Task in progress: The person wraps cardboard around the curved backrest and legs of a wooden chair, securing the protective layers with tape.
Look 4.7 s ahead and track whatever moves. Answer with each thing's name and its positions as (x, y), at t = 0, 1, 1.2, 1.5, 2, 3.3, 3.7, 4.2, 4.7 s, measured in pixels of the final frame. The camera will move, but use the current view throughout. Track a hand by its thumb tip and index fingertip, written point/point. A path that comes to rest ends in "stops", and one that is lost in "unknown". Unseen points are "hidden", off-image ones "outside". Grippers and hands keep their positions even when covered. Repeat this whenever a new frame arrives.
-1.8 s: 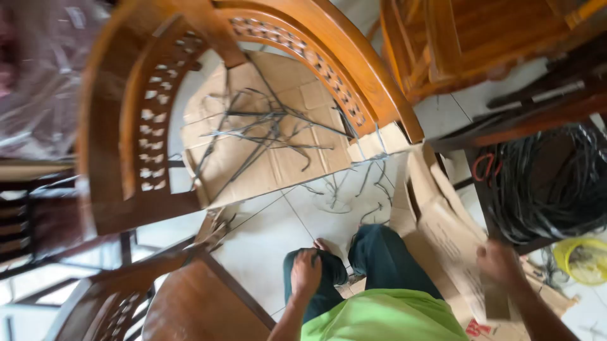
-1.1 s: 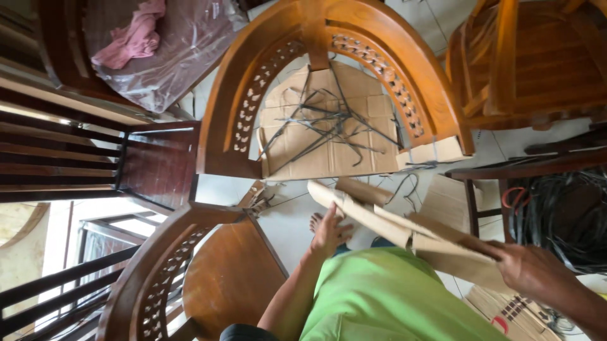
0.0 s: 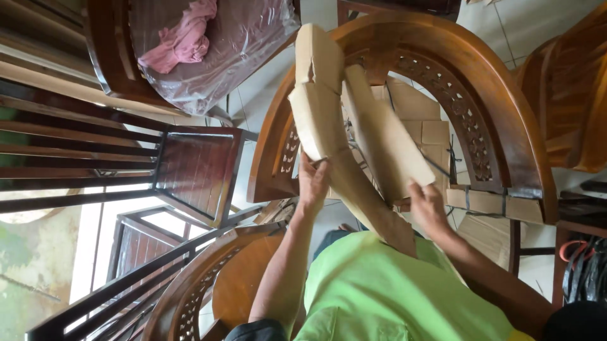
long curved cardboard piece: (327, 142) (264, 116) (271, 95) (306, 62) (309, 60) (276, 99) (293, 169) stops
cardboard sheet with folded flap: (389, 137) (408, 151) stops
left hand: (332, 156)/(323, 148) (265, 109)/(246, 93) (282, 93)/(264, 67) (306, 65)/(291, 25) (304, 92)/(288, 72) (267, 166)/(251, 147) (269, 172)/(246, 152) (259, 191)/(238, 177) (342, 257)/(335, 254)
right hand: (408, 182)/(402, 186) (339, 190)/(341, 183) (359, 197)/(362, 191) (389, 184)/(388, 179) (408, 170)/(409, 166) (391, 242)/(396, 238) (386, 257)/(390, 255) (405, 275)/(405, 271) (443, 311)/(442, 303)

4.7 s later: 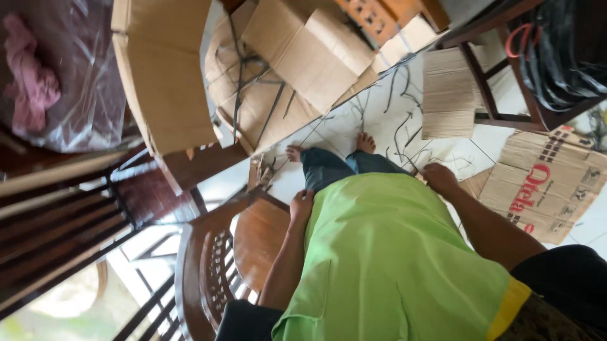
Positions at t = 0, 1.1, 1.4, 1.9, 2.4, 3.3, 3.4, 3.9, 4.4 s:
narrow folded cardboard sleeve: (256, 172) (256, 172) (256, 172) (256, 172) (256, 172) (256, 172) (256, 172) (247, 175) (236, 177)
left hand: (313, 187)/(308, 188) (310, 220)/(302, 212) (304, 223)/(302, 216) (308, 217)/(307, 215) (314, 204)/(313, 203) (267, 162)/(263, 165) (266, 159)/(262, 163) (232, 155)/(229, 153) (231, 186)/(229, 192)
right hand: (423, 178)/(422, 171) (390, 141)/(387, 138) (387, 147)/(386, 144) (391, 151)/(389, 144) (375, 149)/(379, 146) (287, 106)/(283, 104) (286, 106)/(282, 103) (293, 107)/(287, 106) (293, 109)/(290, 108)

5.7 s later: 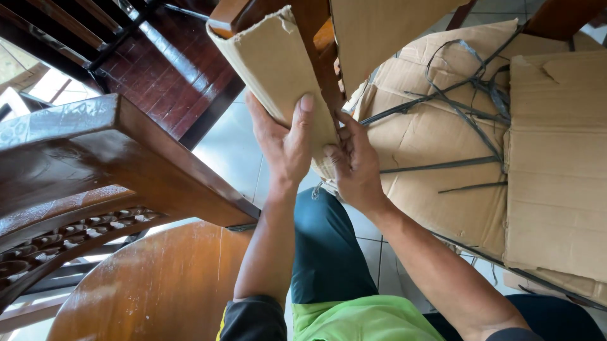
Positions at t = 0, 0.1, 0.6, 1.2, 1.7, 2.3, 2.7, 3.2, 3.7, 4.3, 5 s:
cardboard sheet with folded flap: (560, 161) (560, 161) (560, 161) (560, 161) (560, 161) (558, 176) (594, 176) outside (590, 172) stops
narrow folded cardboard sleeve: (280, 85) (277, 81) (260, 67) (271, 84) (270, 79) (271, 87) (280, 93) (283, 94) (279, 86) (282, 78) (292, 102)
black plastic tying string: (467, 120) (467, 120) (467, 120) (467, 120) (467, 120) (467, 120) (467, 120) (467, 120) (431, 144) (349, 231) (446, 193)
thin black plastic strip: (471, 188) (471, 188) (471, 188) (471, 188) (468, 163) (446, 164) stops
left hand: (308, 95)/(260, 68) (311, 90)/(267, 69) (315, 103)/(276, 93) (322, 123)/(303, 122) (328, 122)/(306, 120) (321, 127)/(296, 124) (324, 125)/(293, 118) (324, 124)/(296, 117) (325, 124)/(299, 117) (333, 125)/(311, 118) (332, 128)/(302, 118)
right hand: (326, 145)/(338, 110) (332, 144)/(341, 114) (325, 167)/(325, 136) (500, 180)/(501, 169) (392, 171)/(395, 175) (595, 189)/outside (483, 209)/(509, 166) (528, 174)/(537, 159) (436, 153)/(441, 153) (372, 243)/(370, 244) unknown

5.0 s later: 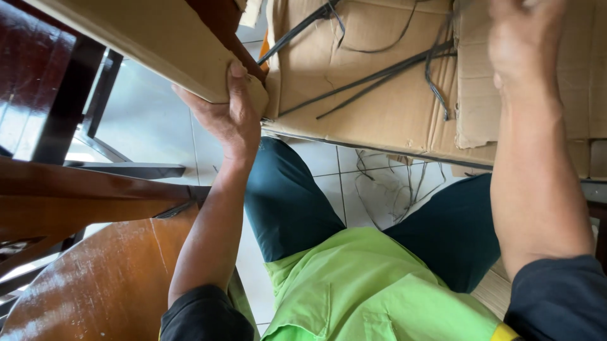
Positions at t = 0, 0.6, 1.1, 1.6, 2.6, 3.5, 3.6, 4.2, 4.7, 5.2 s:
narrow folded cardboard sleeve: (166, 43) (164, 38) (152, 34) (146, 33) (152, 23) (108, 1) (112, 1) (162, 39) stops
black plastic tying string: (423, 94) (452, 67) (438, 69) (408, 74) (362, 46) (353, 75) (351, 76) (238, 108) (222, 121) (210, 134)
left hand: (237, 68)/(195, 63) (236, 68)/(195, 63) (209, 82)/(178, 58) (200, 79)/(181, 53) (191, 61)/(189, 62) (164, 105)/(177, 99) (179, 120)/(193, 112) (241, 120)/(257, 114) (253, 116)/(267, 109) (258, 120)/(265, 124)

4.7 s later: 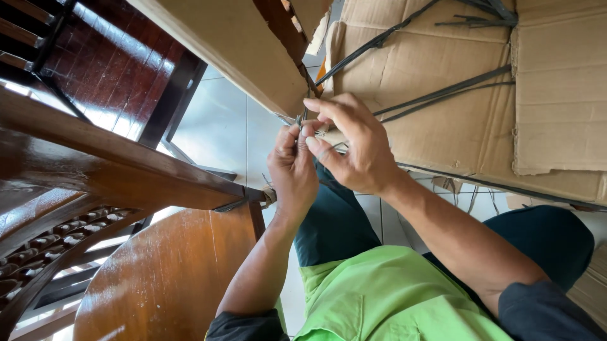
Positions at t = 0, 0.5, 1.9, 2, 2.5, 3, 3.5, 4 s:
black plastic tying string: (305, 114) (293, 125) (296, 116) (297, 115) (285, 117) (282, 107) (280, 112) (282, 113)
left hand: (308, 126)/(320, 121) (311, 130)/(317, 135) (285, 119)/(284, 114) (287, 121)/(284, 114) (292, 122)/(287, 112) (266, 112)/(267, 118) stops
right hand: (309, 139)/(306, 105) (299, 135)/(296, 116) (317, 111)/(305, 110) (313, 112)/(304, 111) (290, 107)/(290, 109) (319, 65)/(314, 84) (297, 109)/(295, 110) (301, 109)/(304, 119)

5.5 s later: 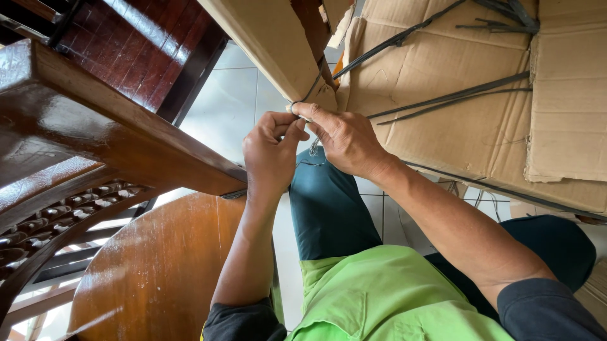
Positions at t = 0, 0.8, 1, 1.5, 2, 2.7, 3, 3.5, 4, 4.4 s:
left hand: (301, 120)/(300, 118) (303, 120)/(298, 119) (305, 115)/(305, 119) (284, 116)/(289, 117) (299, 120)/(301, 128) (303, 119)/(302, 122) (310, 114)/(305, 117) (305, 116)/(298, 112) stops
right hand: (311, 123)/(290, 104) (316, 129)/(291, 108) (315, 130)/(294, 112) (329, 134)/(312, 125) (335, 119)/(326, 121) (321, 136)/(316, 137) (316, 135)/(311, 136) (326, 104)/(311, 118) (313, 104)/(313, 105) (312, 108)/(312, 105)

